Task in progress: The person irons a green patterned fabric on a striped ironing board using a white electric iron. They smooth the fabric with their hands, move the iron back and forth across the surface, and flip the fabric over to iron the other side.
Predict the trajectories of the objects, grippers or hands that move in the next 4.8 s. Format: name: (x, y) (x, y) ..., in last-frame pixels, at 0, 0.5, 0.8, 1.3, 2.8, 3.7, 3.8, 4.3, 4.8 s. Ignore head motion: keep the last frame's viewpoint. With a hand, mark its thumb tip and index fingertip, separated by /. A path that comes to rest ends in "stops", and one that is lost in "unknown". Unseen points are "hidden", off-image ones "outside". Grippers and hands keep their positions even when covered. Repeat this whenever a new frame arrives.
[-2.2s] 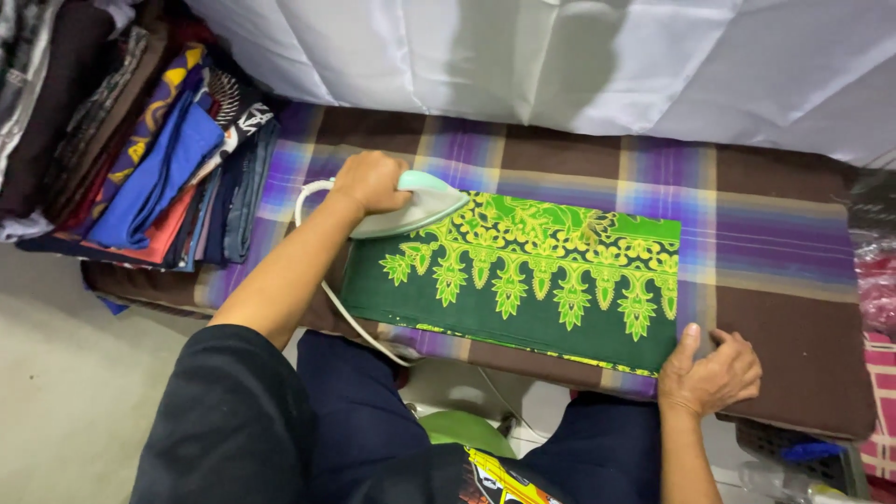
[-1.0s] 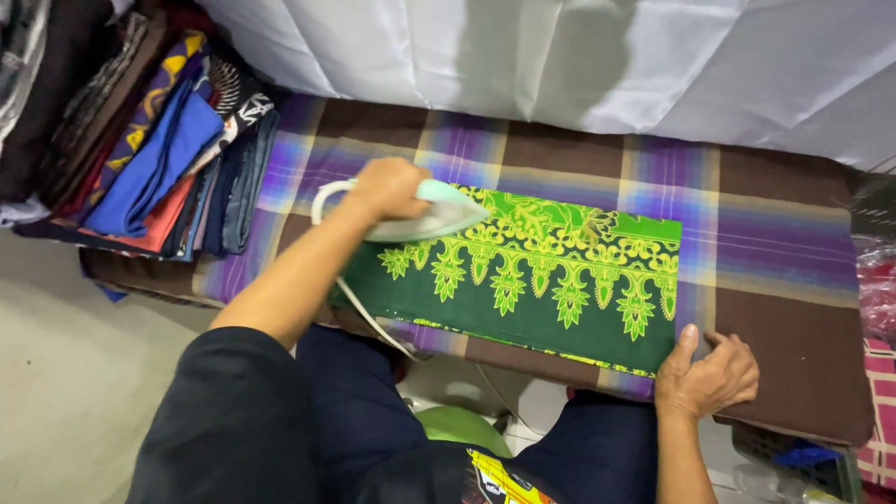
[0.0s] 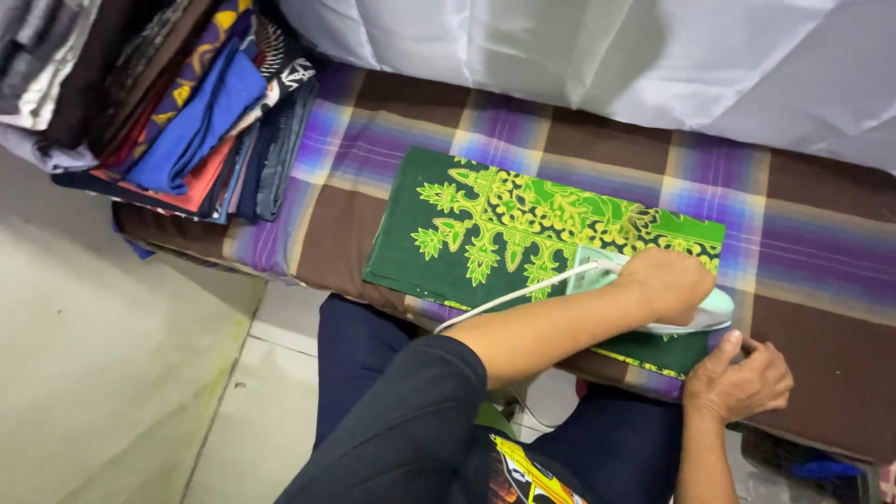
white and mint electric iron: (651, 295) (428, 250) (435, 254) (641, 316) (655, 252) (417, 187) (453, 190) (675, 244) (477, 189)
left hand: (683, 299)/(687, 297) (430, 242)/(430, 232) (441, 248)/(438, 241) (696, 339)/(675, 323) (696, 251)/(684, 245) (430, 177)/(416, 166) (468, 179)/(456, 168) (718, 250)/(710, 233) (494, 181)/(483, 171)

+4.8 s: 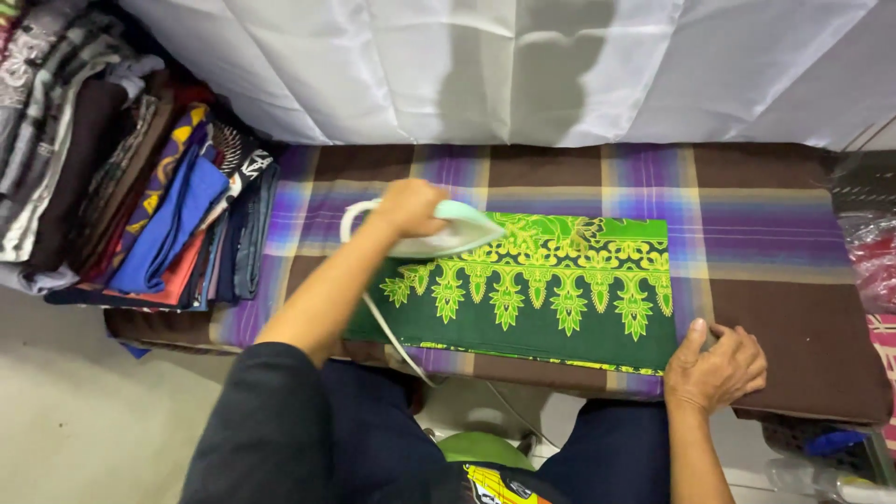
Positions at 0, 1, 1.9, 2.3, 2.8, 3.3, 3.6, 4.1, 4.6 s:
white and mint electric iron: (440, 230) (631, 279) (395, 286) (571, 298) (570, 274) (559, 265) (566, 268) (464, 270) (416, 259)
left hand: (447, 220)/(436, 213) (663, 277)/(654, 269) (390, 277)/(382, 270) (599, 300)/(579, 297) (593, 258)/(575, 241) (390, 304)/(376, 273) (355, 300)/(342, 274) stops
right hand: (703, 322)/(714, 331) (703, 322)/(714, 331) (701, 323)/(711, 331) (701, 322)/(713, 330) (701, 319)/(712, 330) (708, 278)/(699, 284) (540, 261)/(561, 263) (424, 265)/(431, 258) (380, 252)/(398, 243)

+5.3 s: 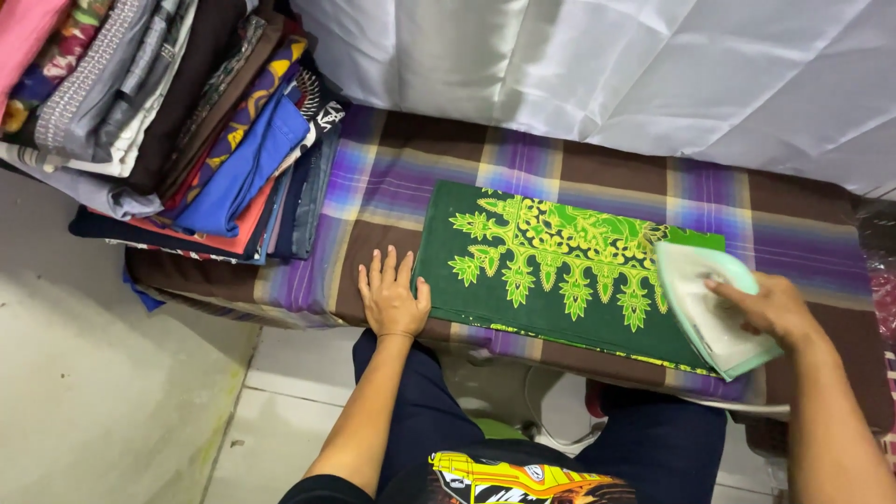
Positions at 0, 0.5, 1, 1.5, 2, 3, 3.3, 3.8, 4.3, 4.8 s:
white and mint electric iron: (714, 307) (499, 285) (594, 301) (714, 315) (543, 240) (727, 289) (614, 281) (521, 296) (727, 324) (524, 247)
right hand: (709, 282)/(721, 293) (483, 289)/(501, 271) (597, 299)/(596, 279) (706, 289)/(728, 303) (518, 221)/(547, 222) (718, 250)/(762, 294) (595, 265)/(625, 261) (507, 294)/(532, 277) (718, 297)/(748, 318) (502, 234)/(534, 229)

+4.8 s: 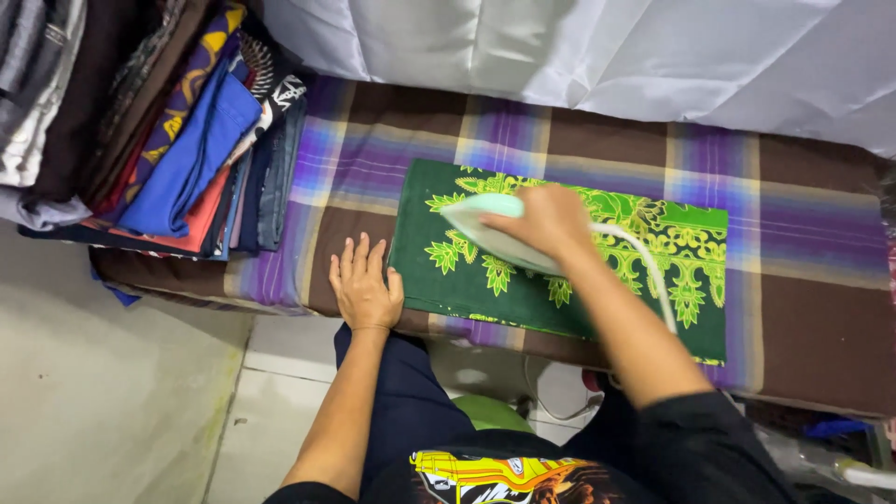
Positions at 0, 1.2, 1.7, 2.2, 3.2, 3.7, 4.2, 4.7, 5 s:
white and mint electric iron: (504, 231) (782, 280) (646, 300) (518, 307) (821, 287) stops
green patterned fabric: (560, 258) (560, 258) (560, 258) (560, 258) (560, 258) (560, 258) (560, 258) (535, 264) (557, 266)
left hand: (389, 270)/(382, 244) (391, 273)/(383, 245) (390, 272)/(382, 245) (389, 270)/(382, 246) (397, 278)/(406, 229) (457, 189)/(452, 161) (453, 182)/(440, 171) (435, 210)/(438, 190) (432, 271)/(428, 240)
right hand: (477, 219)/(515, 211) (777, 232)/(829, 277) (632, 281)/(669, 291) (502, 310)/(531, 285) (705, 242)/(743, 210) (646, 219)/(671, 193) (682, 224)/(700, 219) (681, 244)/(691, 237) (673, 285)/(702, 261)

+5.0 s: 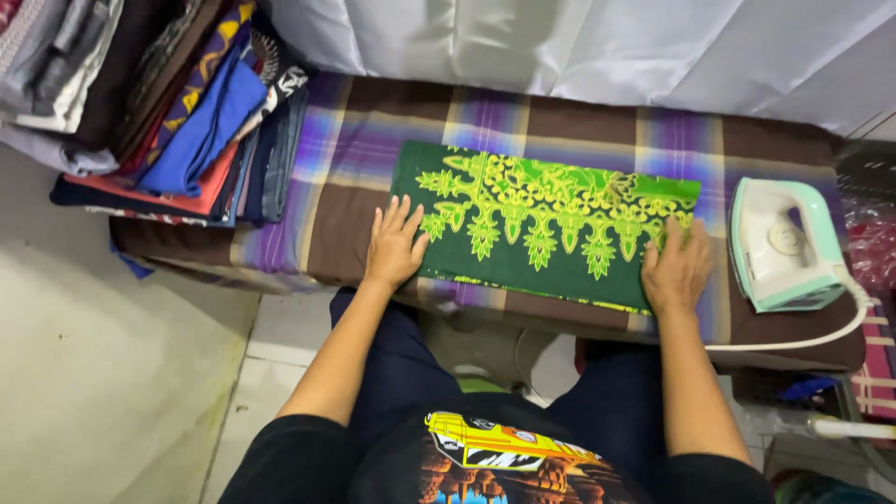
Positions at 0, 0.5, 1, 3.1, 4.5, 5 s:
green patterned fabric: (538, 227) (538, 227) (546, 234) (574, 230) (541, 251) (539, 239)
left hand: (427, 237)/(423, 208) (417, 269)/(414, 245) (421, 234)/(418, 229) (342, 19)/(311, 34) (376, 295)/(365, 287) (440, 275)/(444, 256)
right hand: (651, 247)/(676, 221) (625, 305)/(640, 301) (468, 300)/(469, 281) (884, 103)/outside (704, 337)/(714, 334) (635, 300)/(655, 293)

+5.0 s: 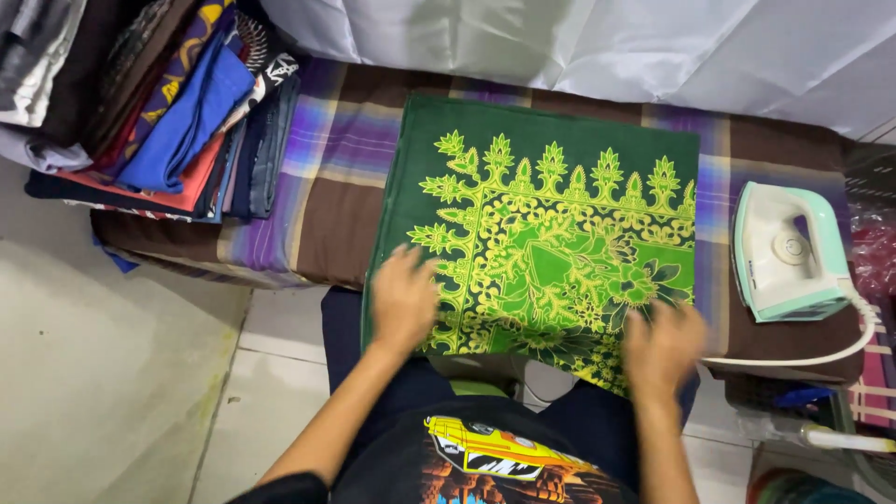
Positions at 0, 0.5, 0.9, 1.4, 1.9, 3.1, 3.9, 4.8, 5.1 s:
white and mint electric iron: (791, 252) (791, 252) (791, 252) (777, 249) (598, 309) (647, 221) (664, 232) (653, 213) (594, 304)
left hand: (434, 283)/(438, 262) (456, 243)/(446, 209) (446, 235)/(415, 202) (433, 239)/(410, 213) stops
right hand: (632, 311)/(654, 304) (585, 279)/(624, 250) (660, 288)/(690, 272) (777, 218)/(815, 252) (598, 308)/(623, 298) (632, 197)/(669, 185) (656, 209)/(701, 209) (642, 188)/(673, 184) (589, 304)/(616, 282)

